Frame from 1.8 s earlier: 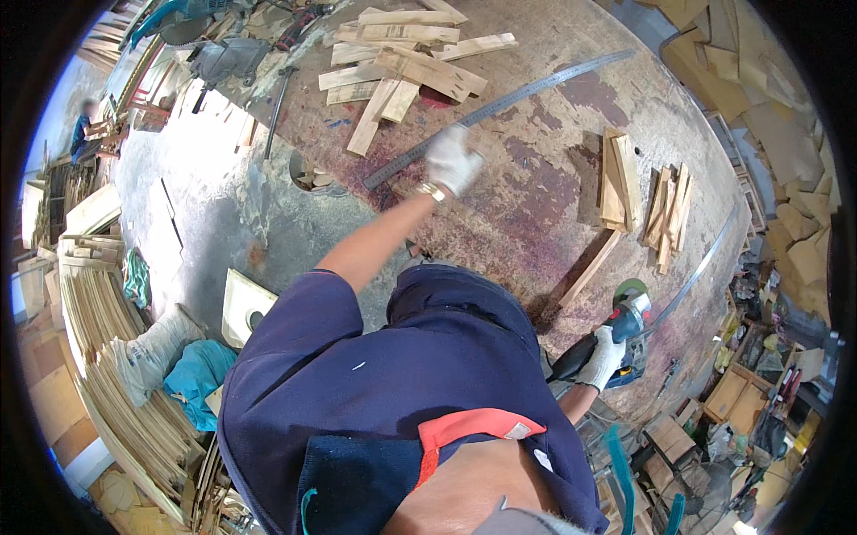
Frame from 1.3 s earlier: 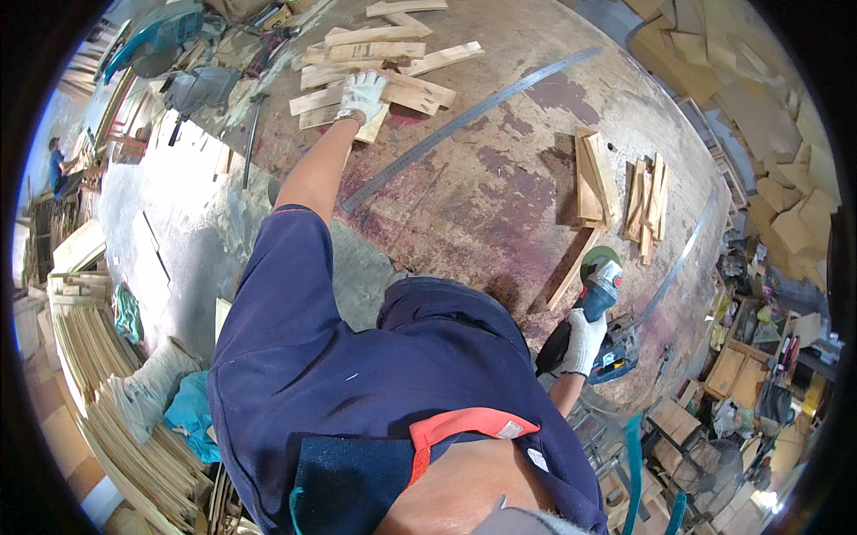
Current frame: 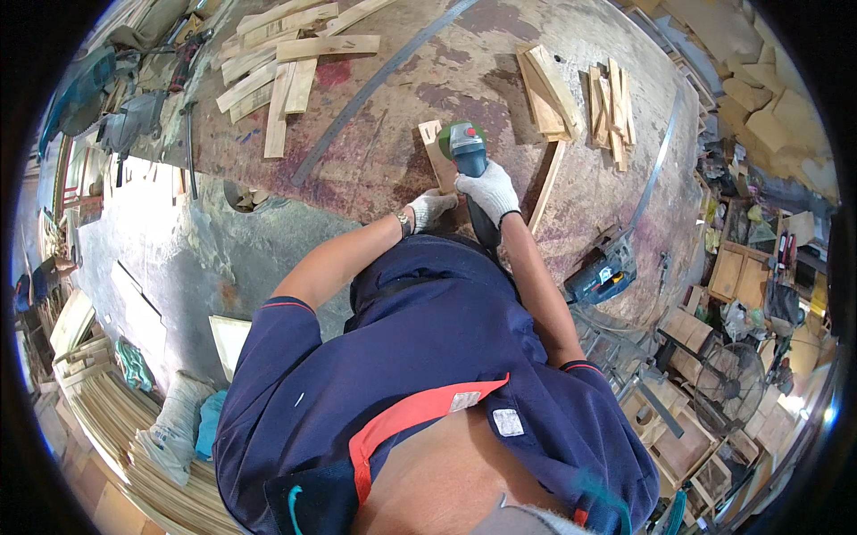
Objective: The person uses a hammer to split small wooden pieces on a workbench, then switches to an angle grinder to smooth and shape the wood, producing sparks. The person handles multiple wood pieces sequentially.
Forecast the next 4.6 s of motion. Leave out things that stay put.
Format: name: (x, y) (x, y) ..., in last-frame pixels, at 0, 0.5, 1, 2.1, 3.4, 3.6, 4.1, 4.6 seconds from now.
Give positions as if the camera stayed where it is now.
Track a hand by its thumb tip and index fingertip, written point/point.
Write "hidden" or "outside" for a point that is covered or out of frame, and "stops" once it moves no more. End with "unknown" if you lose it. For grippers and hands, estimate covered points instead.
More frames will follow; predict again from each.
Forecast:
teal angle grinder with green disc: (470, 155) (468, 155) (464, 156) (461, 155) (459, 154) (451, 152) (582, 195) (612, 278)
short wooden slat with nails: (438, 156) (439, 157) (436, 158) (436, 158) (435, 158) (447, 162) (475, 172) (571, 209)
left hand: (459, 200)/(463, 193) (461, 202)/(463, 199) (460, 201)/(461, 201) (459, 201)/(462, 200) (464, 197)/(464, 202) (464, 207)/(464, 209) (473, 211)/(462, 206) (561, 229)/(542, 229)
right hand: (458, 182)/(467, 173) (456, 182)/(466, 174) (452, 183)/(464, 174) (451, 183)/(463, 173) (446, 182)/(460, 171) (443, 178)/(458, 167) (557, 215)/(566, 210) (586, 284)/(594, 283)

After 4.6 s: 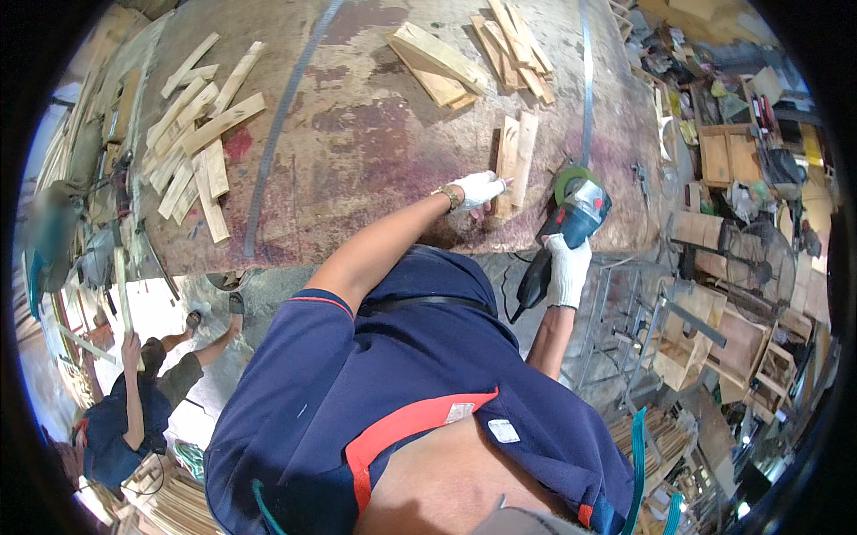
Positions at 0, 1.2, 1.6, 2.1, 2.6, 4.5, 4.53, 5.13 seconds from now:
teal angle grinder with green disc: (578, 218) (500, 161) (471, 163) (419, 151) (416, 154) (416, 158) (416, 159) (409, 155)
short wooden slat with nails: (224, 123) (221, 115) (350, 158) (374, 167) (375, 169) (369, 179) stops
left hand: (510, 189)/(494, 197) (234, 131)/(216, 126) (365, 191)/(341, 188) (391, 202)/(370, 198) stops
right hand: (553, 235)/(562, 231) (483, 196)/(493, 179) (459, 193)/(467, 178) (415, 180)/(425, 168) (410, 183)/(420, 168) (408, 188)/(420, 172) stops

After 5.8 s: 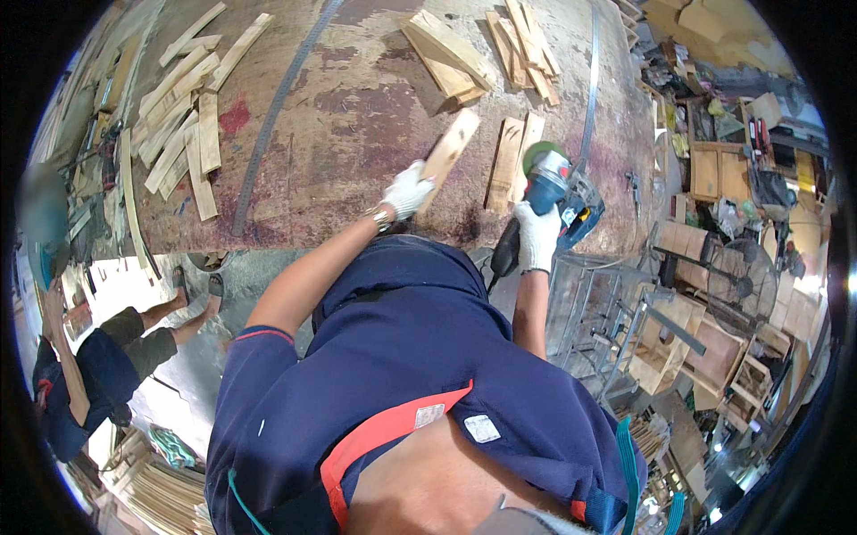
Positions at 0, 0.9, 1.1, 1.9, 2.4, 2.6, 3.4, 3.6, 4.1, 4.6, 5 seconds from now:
teal angle grinder with green disc: (545, 186) (539, 172) (524, 170) (557, 198) (538, 182) (532, 173) (554, 196) (546, 183) (532, 174) (538, 188) (555, 204)
short wooden slat with nails: (446, 155) (480, 169) (480, 169) hidden hidden hidden hidden hidden hidden hidden hidden
short pale wooden slat: (209, 131) (204, 127) (214, 121) (484, 146) (484, 146) (484, 146) hidden hidden hidden hidden hidden
pale wooden slat: (200, 177) (200, 177) (200, 177) (200, 177) (197, 168) (228, 148) (463, 137) stops
wooden slat with dark streaks: (174, 175) (174, 175) (174, 175) (174, 175) (174, 175) (174, 175) (174, 175) (170, 171) (209, 145) (370, 166) (485, 138)
left hand: (436, 178)/(422, 170) (227, 145)/(202, 148) (235, 143)/(227, 141) (463, 166)/(455, 143) (213, 187)/(191, 190) (230, 171)/(237, 160) (298, 124)/(288, 114) (225, 143)/(209, 133) (200, 121)/(211, 118) (371, 119)/(381, 130) (446, 99)/(439, 99)
right hand: (519, 202)/(530, 195) (512, 197)/(525, 184) (499, 199)/(511, 185) (532, 213)/(542, 206) (512, 205)/(522, 192) (509, 199)/(518, 188) (527, 211)/(536, 200) (519, 204)/(529, 190) (509, 202)/(520, 187) (513, 210)/(521, 202) (525, 222)/(532, 216)

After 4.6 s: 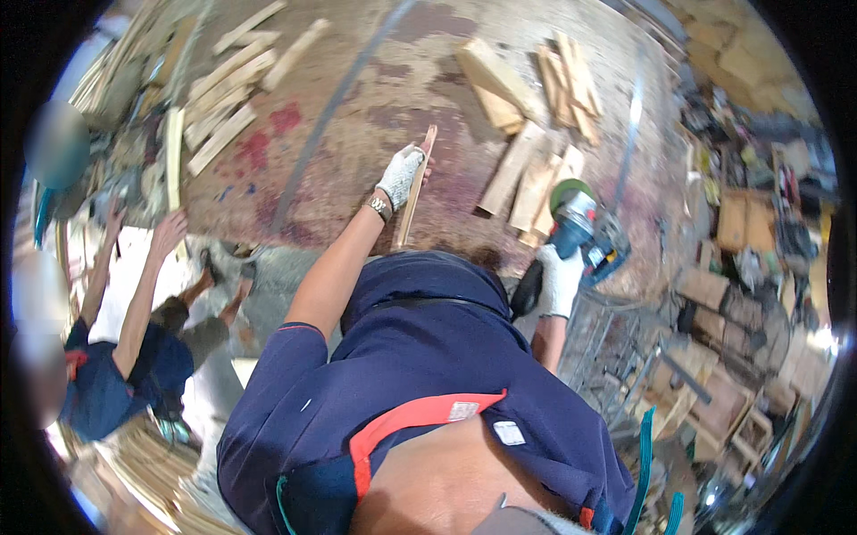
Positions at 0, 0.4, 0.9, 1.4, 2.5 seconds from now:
teal angle grinder with green disc: (572, 229) (586, 245) (575, 215) (560, 215) (583, 214)
wooden slat with dark streaks: (416, 185) (528, 173) (528, 173) (528, 173) hidden
pale wooden slat: (222, 139) (222, 139) (212, 149) (279, 125) (522, 181)
left hand: (423, 139)/(430, 151) (496, 130)/(489, 128) (241, 139)/(222, 131) (277, 153)/(280, 146) (505, 179)/(492, 180)
right hand: (545, 246)/(554, 240) (555, 260)/(562, 255) (551, 240)/(561, 229) (534, 236)/(545, 222) (553, 235)/(565, 223)

